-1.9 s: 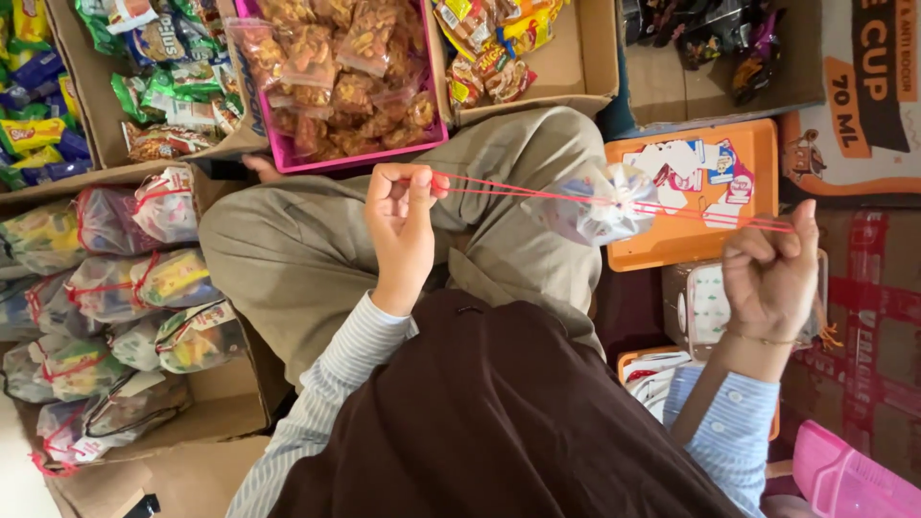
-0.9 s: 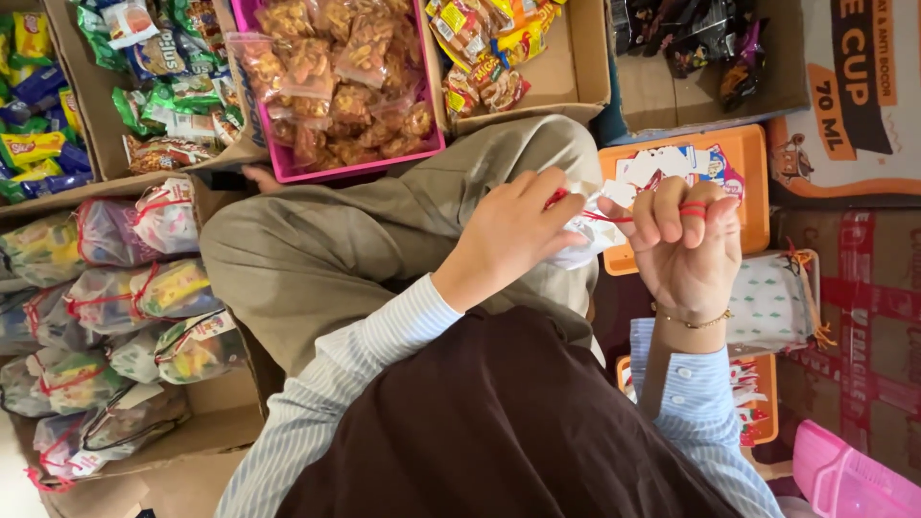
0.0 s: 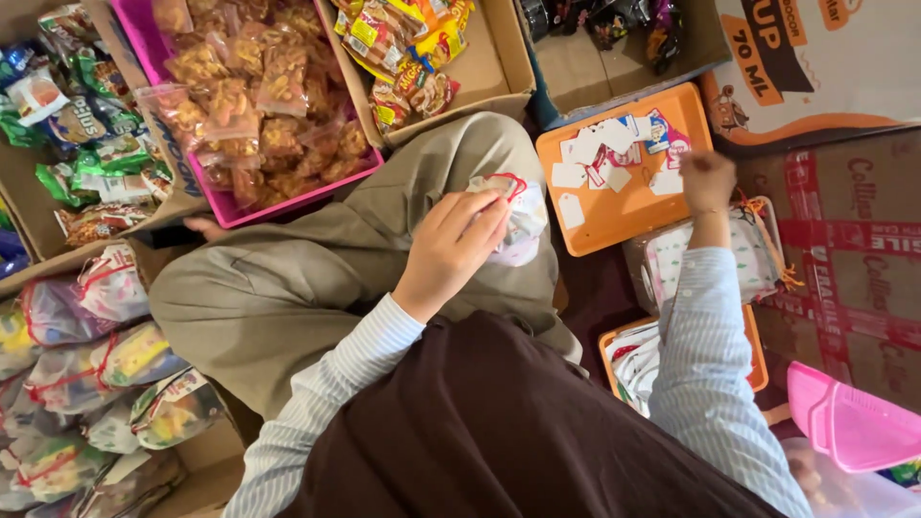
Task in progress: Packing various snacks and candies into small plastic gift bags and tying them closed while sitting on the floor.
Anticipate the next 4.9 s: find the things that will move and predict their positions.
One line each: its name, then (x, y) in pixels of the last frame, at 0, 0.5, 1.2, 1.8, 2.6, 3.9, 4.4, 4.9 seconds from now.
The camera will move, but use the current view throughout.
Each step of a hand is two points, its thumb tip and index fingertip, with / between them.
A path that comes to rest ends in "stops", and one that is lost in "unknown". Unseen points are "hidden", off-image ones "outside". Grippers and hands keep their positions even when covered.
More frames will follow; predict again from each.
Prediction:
filled gift bag with red drawstring: (515, 220) (512, 214) (509, 213) (509, 213) (510, 221) (502, 252) (506, 248) (500, 238)
pink birthday tag: (666, 181) hidden hidden hidden (601, 163) (516, 155) (505, 159) (497, 140)
left hand: (507, 209)/(508, 201) (507, 206)/(508, 198) (501, 205)/(506, 198) (503, 209)/(508, 198) (500, 217)/(514, 200) (496, 219)/(505, 211) (494, 227)/(512, 207) (489, 217)/(507, 197)
right hand: (684, 154)/(682, 160) (644, 178)/(651, 180) (656, 176)/(662, 179) (645, 179)/(653, 180) (624, 147)/(623, 152) (535, 202)/(511, 189) (526, 208)/(508, 195) (516, 193)/(508, 188)

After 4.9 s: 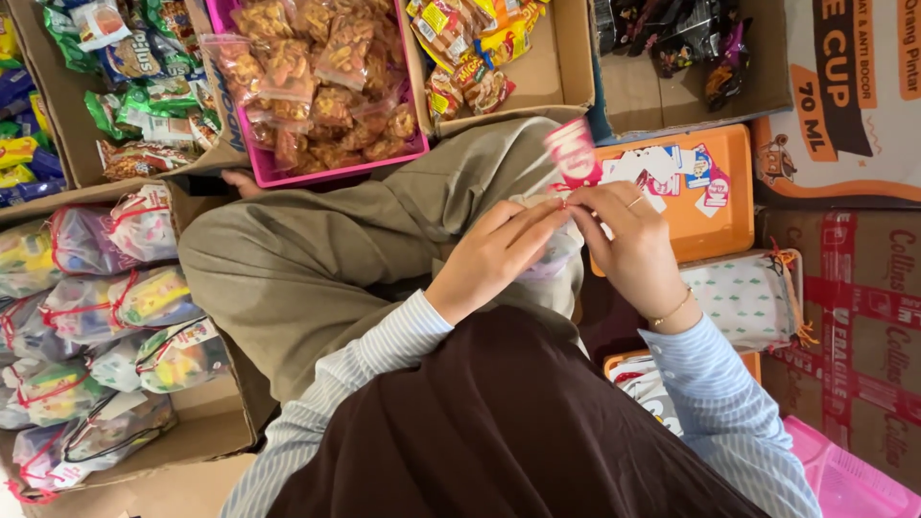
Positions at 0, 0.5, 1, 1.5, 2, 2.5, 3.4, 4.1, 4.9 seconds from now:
filled gift bag with red drawstring: (553, 248) (552, 235) (548, 232) (541, 248) (530, 255) (537, 240) (544, 225) (550, 237) (542, 238)
left hand: (549, 226)/(572, 209) (549, 231)/(566, 212) (552, 243)/(544, 208) (560, 226)/(553, 220) (590, 217)/(593, 206) (552, 196)/(545, 191) (577, 229)/(564, 220) (563, 212)/(546, 217) (553, 195)/(545, 202)
right hand: (573, 205)/(567, 200) (576, 224)/(596, 241) (663, 212)/(647, 250) (608, 212)/(576, 161) (567, 224)/(558, 239) (569, 180)/(557, 191) (587, 155)/(625, 136) (578, 205)/(565, 207) (560, 216)/(555, 188)

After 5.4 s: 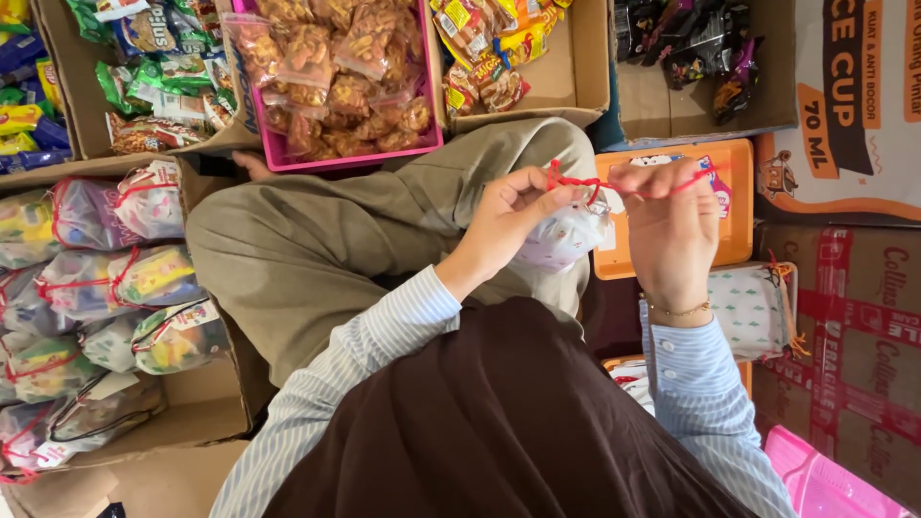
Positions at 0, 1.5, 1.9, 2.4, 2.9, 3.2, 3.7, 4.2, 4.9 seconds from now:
filled gift bag with red drawstring: (564, 230) (570, 228) (562, 242) (411, 239) (128, 394) (114, 471) (125, 449) (145, 417) (117, 413)
pink birthday tag: hidden (606, 221) (601, 224) (359, 240) outside outside (43, 500) hidden hidden
left hand: (574, 191)/(563, 198) (576, 281)/(539, 155) (544, 258)/(540, 201) (379, 250)/(339, 199) (100, 425)/(59, 419) (79, 493)/(53, 488) (83, 488)/(57, 474) (93, 419)/(98, 423) (77, 419)/(11, 426)
right hand: (697, 170)/(657, 201) (597, 237)/(595, 212) (607, 269)/(612, 220) (426, 265)/(430, 209) (339, 333)/(305, 284) (335, 319)/(303, 275) (358, 277)/(331, 236) (358, 267)/(331, 227) (372, 255)/(349, 219)

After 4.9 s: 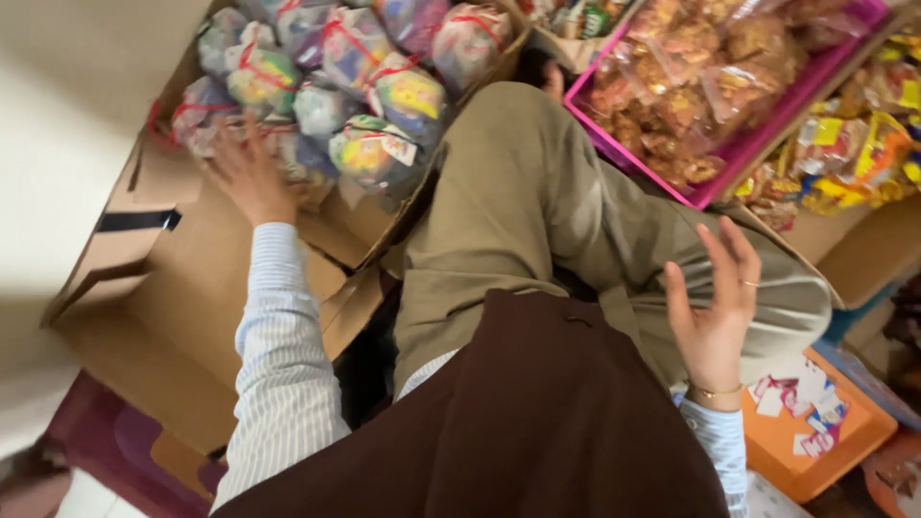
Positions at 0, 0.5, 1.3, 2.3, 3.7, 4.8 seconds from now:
left hand: (278, 145)/(246, 110) (461, 118)/(424, 68) (661, 219)/(666, 220) (912, 489)/outside (896, 342)/outside outside
right hand: (669, 266)/(698, 228) (777, 364)/(821, 342) outside outside outside (897, 475)/outside

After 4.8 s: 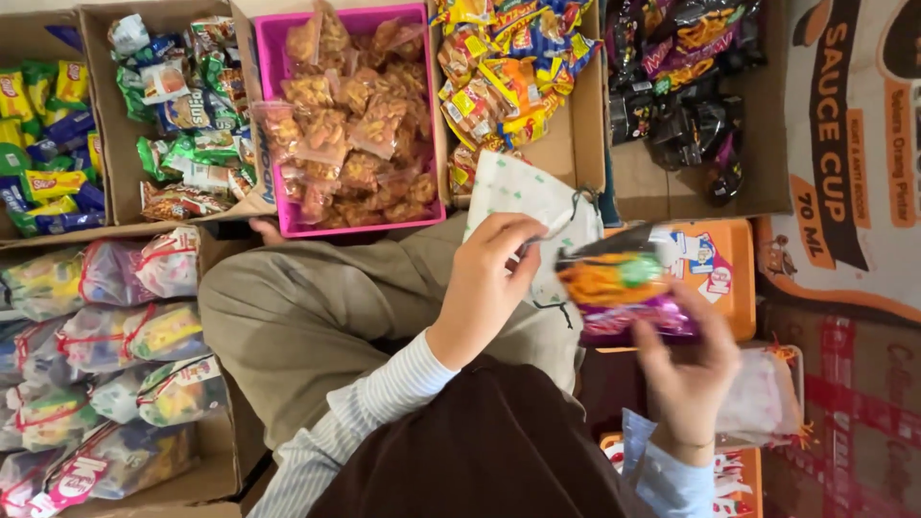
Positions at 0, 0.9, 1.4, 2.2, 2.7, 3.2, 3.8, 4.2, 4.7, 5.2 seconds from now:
gift bag with green cactus print: (530, 223) (532, 196) (527, 194) (562, 228) (604, 279) (588, 306) (555, 290) (557, 291) (558, 281) (544, 277)
purple and black snack packet: (625, 291) (556, 241) (536, 244) (570, 229) (597, 293) (577, 293) (543, 281) (548, 278) hidden hidden
yellow and orange snack packet: hidden hidden hidden hidden hidden hidden (511, 77) (624, 244) (574, 309) (558, 293)
left hand: (535, 255)/(544, 233) (578, 298)/(597, 294) (581, 287)/(605, 280) (587, 298)/(600, 286) (582, 287)/(592, 276) (556, 304)/(578, 277) (526, 298)/(539, 273) (524, 286)/(548, 271) (536, 292)/(566, 265) (539, 296)/(583, 270)
right hand: (637, 328)/(672, 286) (575, 279)/(590, 256) (564, 277)/(579, 246) (589, 283)/(599, 265) (601, 300)/(623, 304) (576, 109)/(570, 96) (489, 125)/(494, 81) (620, 263)/(646, 214) (571, 271)/(563, 271) (583, 278)/(573, 272)

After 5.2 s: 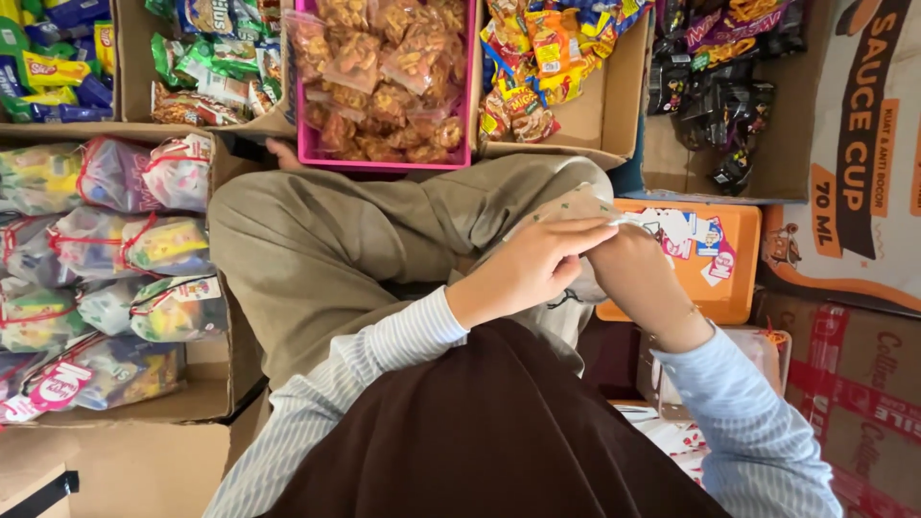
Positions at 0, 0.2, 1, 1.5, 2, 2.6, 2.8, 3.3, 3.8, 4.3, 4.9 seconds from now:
gift bag with green cactus print: (578, 230) (589, 236) (418, 255) (178, 248) (169, 247) (135, 251) (151, 262) (166, 291) (150, 289) outside outside
purple and black snack packet: hidden hidden (411, 261) (178, 250) (169, 247) (139, 257) hidden hidden hidden hidden hidden
yellow and orange snack packet: (581, 254) (573, 250) (389, 254) (144, 250) (146, 265) (129, 282) hidden hidden hidden hidden hidden
green, white and orange snack packet: hidden hidden hidden hidden hidden (232, 225) (160, 289) (155, 291) (150, 292) outside outside
left hand: (569, 250)/(621, 226) (555, 243)/(608, 222) (362, 267)/(403, 224) (141, 290)/(126, 224) (148, 287)/(135, 228) (139, 299)/(108, 243) (148, 301)/(119, 247) (158, 305)/(149, 257) (129, 318)/(116, 269) outside outside
right hand: (604, 244)/(595, 237) (608, 242)/(600, 239) (429, 225)/(423, 191) (244, 61)/(240, 57) (222, 38)/outside (249, 228)/(228, 215) (150, 272)/(148, 294) (205, 267)/(201, 280) (168, 291)/(172, 287) (21, 5)/(36, 19) (71, 16)/(64, 9)

